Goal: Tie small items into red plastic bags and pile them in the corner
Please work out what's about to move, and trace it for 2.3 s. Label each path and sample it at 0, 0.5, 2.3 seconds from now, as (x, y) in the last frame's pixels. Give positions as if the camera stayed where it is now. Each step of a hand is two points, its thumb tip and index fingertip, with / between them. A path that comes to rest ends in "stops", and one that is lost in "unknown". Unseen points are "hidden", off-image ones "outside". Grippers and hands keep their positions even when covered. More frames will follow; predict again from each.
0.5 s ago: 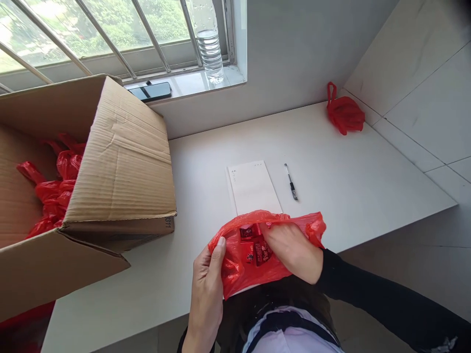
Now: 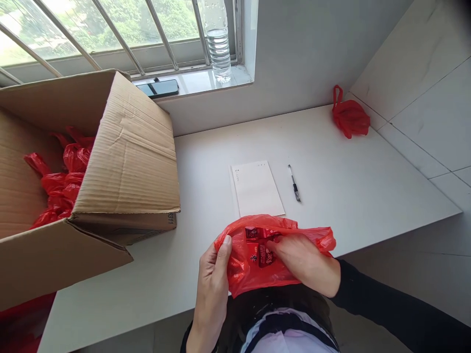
red plastic bag of small packets: (262, 254) (267, 255) (243, 272)
left hand: (231, 237)/(234, 259) (245, 287)/(215, 236) (221, 251)/(254, 249)

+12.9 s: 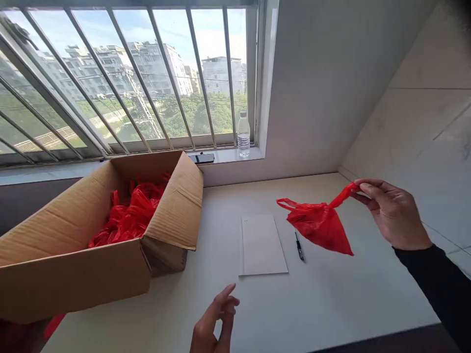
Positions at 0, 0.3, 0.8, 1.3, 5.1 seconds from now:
red plastic bag of small items: (321, 225) (273, 319) (254, 297) (251, 289) (245, 296)
left hand: (231, 308)/(235, 287) (250, 291)/(248, 286) (234, 308)/(234, 300) (234, 279)/(235, 286) (225, 307)/(222, 299)
right hand: (363, 187)/(357, 186) (301, 253)/(293, 252) (273, 285)/(268, 279) (281, 276)/(278, 277) unknown

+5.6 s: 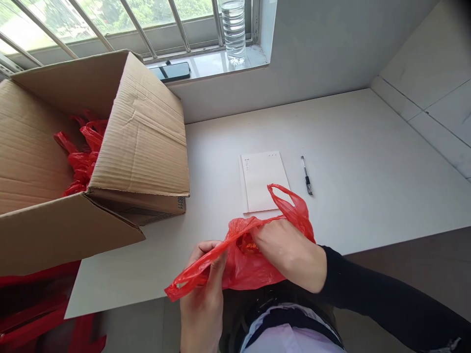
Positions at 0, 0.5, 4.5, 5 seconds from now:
red plastic bag of small items: (249, 255) (249, 264) (301, 283) (299, 259)
left hand: (226, 247)/(227, 254) (225, 248)/(229, 256) (237, 245)/(262, 276) (250, 224)/(272, 218)

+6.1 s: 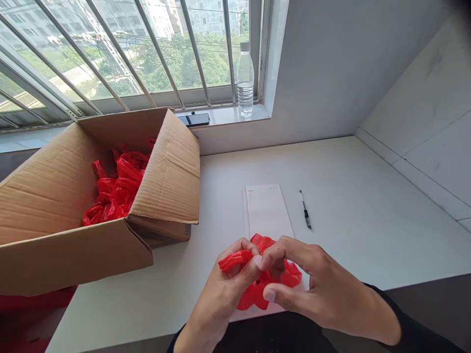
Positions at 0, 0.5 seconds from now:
red plastic bag of small items: (263, 275) (270, 282)
left hand: (265, 253)/(261, 265) (251, 267)/(268, 257)
right hand: (269, 283)/(268, 274) (263, 252)/(252, 255)

